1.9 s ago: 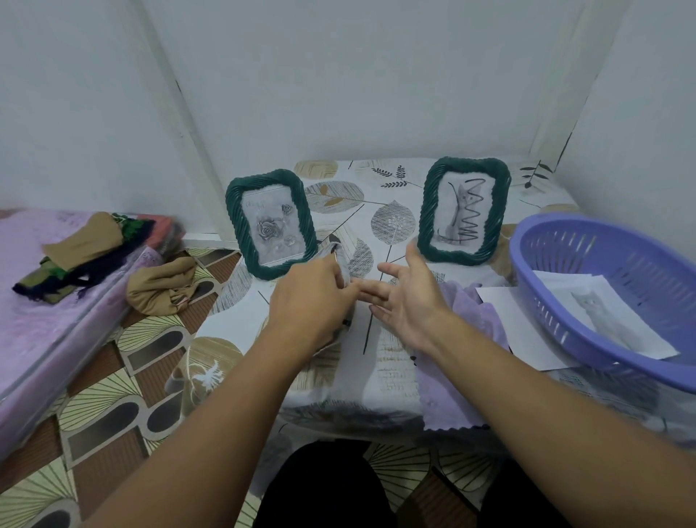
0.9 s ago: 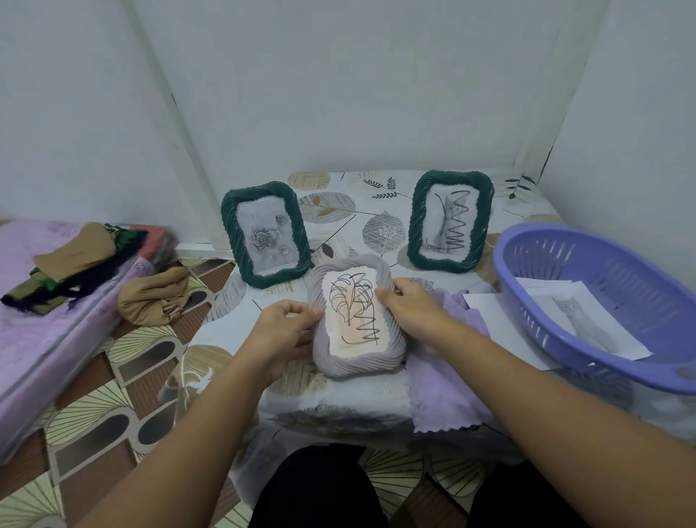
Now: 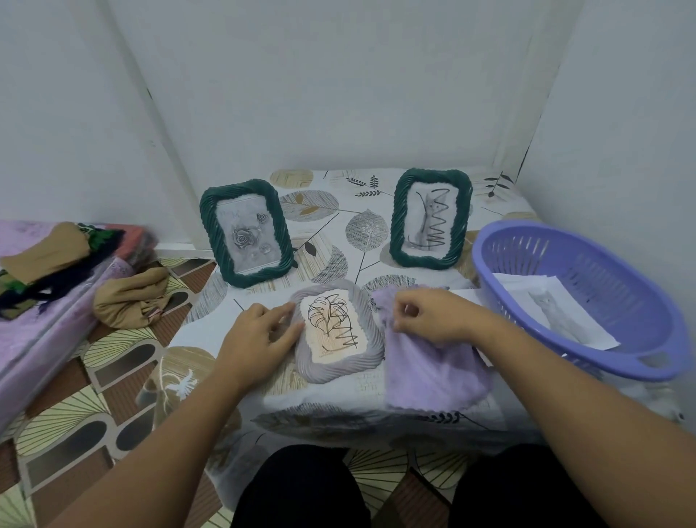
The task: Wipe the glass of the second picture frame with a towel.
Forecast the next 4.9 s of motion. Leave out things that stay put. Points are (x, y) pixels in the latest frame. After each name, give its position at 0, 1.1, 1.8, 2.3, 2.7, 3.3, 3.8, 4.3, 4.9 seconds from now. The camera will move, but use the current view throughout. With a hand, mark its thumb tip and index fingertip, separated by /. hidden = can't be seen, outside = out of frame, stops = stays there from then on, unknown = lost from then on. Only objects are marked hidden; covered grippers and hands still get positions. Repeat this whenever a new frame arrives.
lilac towel: (433, 354) (385, 327) (371, 328) (375, 324) (375, 325) (378, 317) (384, 329) (394, 338) (399, 343)
right hand: (394, 323)/(401, 324) (330, 327)/(324, 311) (318, 302)/(317, 299) (315, 306)/(316, 303) (312, 314)/(311, 311) (306, 304)/(306, 300) (322, 316)/(320, 312) (320, 321)/(319, 316) (334, 292)/(335, 293)

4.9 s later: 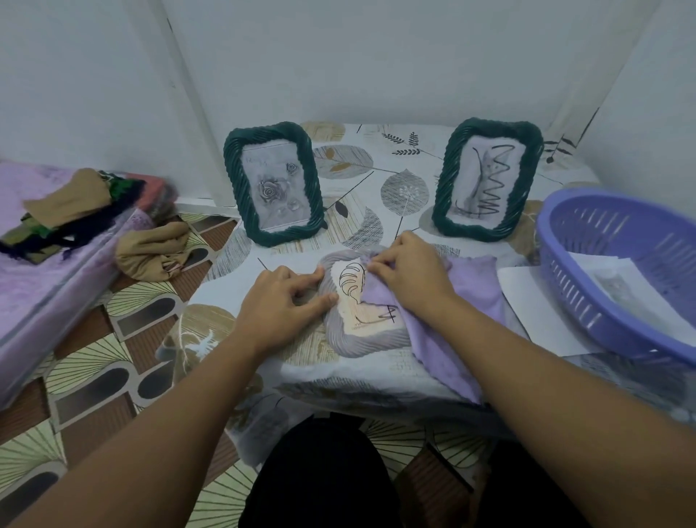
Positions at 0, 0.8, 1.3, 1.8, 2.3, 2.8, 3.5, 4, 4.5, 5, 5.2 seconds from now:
lilac towel: (446, 321) (447, 319) (465, 335) (463, 335) (471, 353) (463, 339) (457, 350) (467, 350) (447, 348) (454, 355) (445, 357)
right hand: (369, 258)/(369, 259) (360, 270)/(361, 269) (372, 300)/(369, 293) (380, 281)/(379, 276) (387, 321)/(386, 316) (376, 294)/(375, 288) (363, 316)/(363, 311) (375, 303)/(374, 297) (352, 317)/(351, 312) (364, 299)/(363, 292) (361, 329)/(359, 322)

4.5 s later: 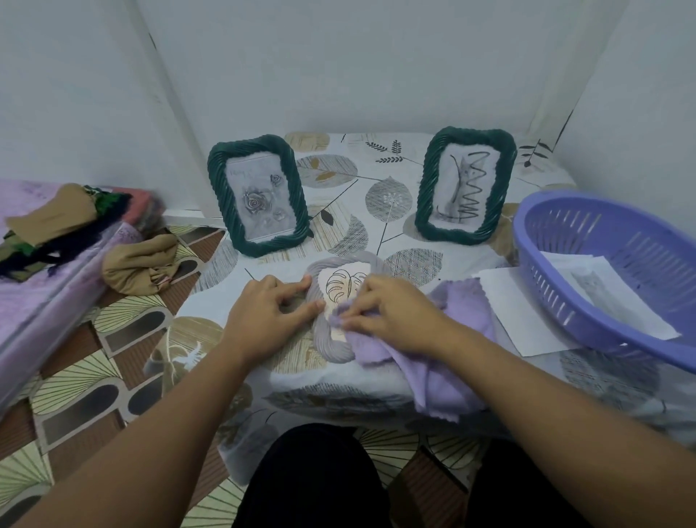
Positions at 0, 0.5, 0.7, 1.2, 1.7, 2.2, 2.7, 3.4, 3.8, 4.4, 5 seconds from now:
gray picture frame with leaf drawing: (349, 305) (350, 305) (350, 304) (349, 306) (348, 305) (347, 305) (346, 307) (351, 305) (352, 305) (352, 305) (346, 290)
lilac towel: (432, 351) (438, 357) (430, 360) (415, 365) (422, 365) (419, 366) (409, 358) (428, 361) (444, 348) stops
left hand: (320, 299)/(309, 274) (322, 299)/(309, 275) (323, 299)/(309, 274) (322, 298)/(308, 274) (320, 298)/(310, 274) (312, 292)/(308, 275) (313, 292)/(310, 276) (314, 292)/(310, 276) (314, 292)/(310, 277) (315, 292)/(306, 306) (318, 268)/(313, 262)
right hand: (339, 324)/(338, 318) (350, 305)/(349, 298) (348, 335)/(346, 329) (330, 309)/(330, 303) (340, 327)/(335, 319) (336, 329)/(331, 322) (328, 305)/(328, 299) (385, 302)/(383, 298) (432, 270)/(437, 273) (380, 247)/(392, 269) (379, 236)/(389, 263)

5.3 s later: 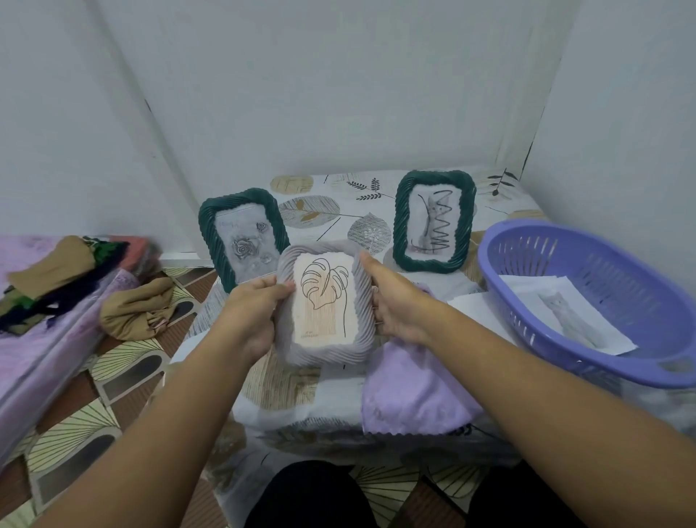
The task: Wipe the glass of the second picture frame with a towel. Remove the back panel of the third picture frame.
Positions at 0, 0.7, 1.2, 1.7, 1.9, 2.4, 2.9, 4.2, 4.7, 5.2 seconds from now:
gray picture frame with leaf drawing: (324, 304) (337, 260) (339, 231) (337, 227) stops
green picture frame with zigzag scribble: (434, 221) (434, 221) (434, 221) (434, 221) (434, 221) (434, 221) (433, 222) (357, 275) (340, 272) (319, 318)
left hand: (293, 289)/(301, 285) (314, 249)/(319, 249) (320, 214)/(323, 220) (320, 213)/(320, 224) (317, 214)/(310, 218) (331, 197)/(320, 194) (414, 199)/(400, 195) (315, 256)/(320, 243) (296, 236)/(291, 232) (265, 285)/(280, 292)
right hand: (359, 252)/(344, 286) (345, 243)/(350, 248) (356, 201)/(346, 217) (361, 198)/(346, 214) (361, 201)/(356, 223) (388, 210)/(390, 216) (463, 210)/(484, 194) (399, 251)/(376, 250) (360, 261)/(346, 254) (315, 306)/(314, 279)

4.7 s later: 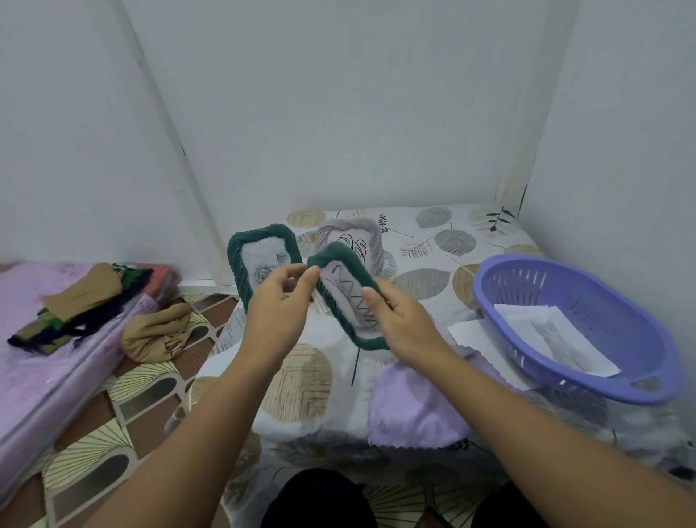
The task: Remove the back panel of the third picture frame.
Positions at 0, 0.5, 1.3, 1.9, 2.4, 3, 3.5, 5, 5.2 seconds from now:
green picture frame with zigzag scribble: (350, 296) (330, 338) (335, 365) (336, 365) (335, 365) (336, 363) (335, 357) stops
brown cardboard back panel: hidden (328, 334) (334, 354) stops
left hand: (314, 265)/(310, 262) (285, 307)/(297, 313) (294, 322)/(297, 334) (304, 324)/(297, 340) (293, 327)/(296, 336) (296, 325)/(298, 331) (299, 360)/(290, 378) (320, 404)/(318, 393) (320, 403)/(318, 393)
right hand: (367, 287)/(355, 281) (328, 326)/(327, 303) (350, 318)/(354, 318) (348, 315)/(356, 323) (349, 317)/(356, 325) (358, 319)/(357, 319) (367, 348)/(374, 343) (365, 396)/(361, 376) (367, 396)/(362, 377)

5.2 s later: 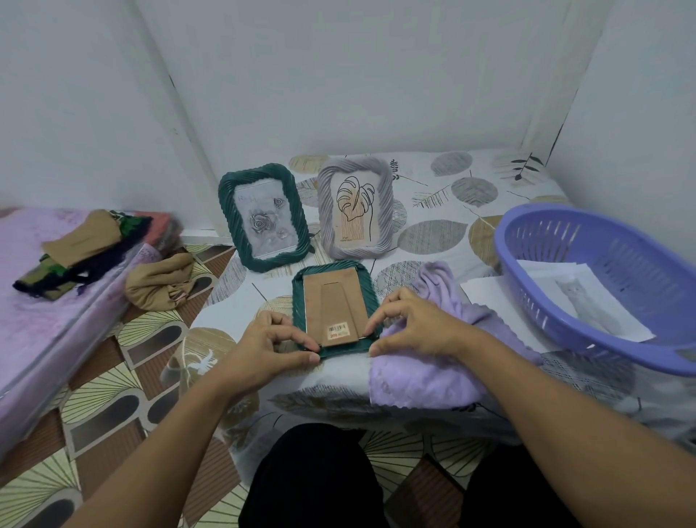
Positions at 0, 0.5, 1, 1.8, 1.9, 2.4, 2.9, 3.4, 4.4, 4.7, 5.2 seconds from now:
brown cardboard back panel: (336, 306) (336, 306) (336, 306) (327, 308) (328, 308) (328, 309) (326, 297) (326, 287) (408, 297) (401, 300) (416, 289)
left hand: (319, 359)/(316, 349) (319, 358)/(317, 347) (303, 322)/(303, 314) (292, 295)/(292, 302) (292, 296)/(292, 301) (293, 296)/(293, 302) (283, 277)/(279, 277) (306, 278)/(314, 290) (280, 298)/(283, 293) stops
right hand: (369, 353)/(365, 333) (367, 354)/(363, 338) (370, 326)/(372, 297) (322, 287)/(339, 269) (307, 299)/(334, 275) (316, 306)/(342, 283) (308, 293)/(340, 269) (318, 278)/(362, 240) (402, 290)/(418, 278) (398, 291)/(417, 282) (336, 288)/(356, 299)

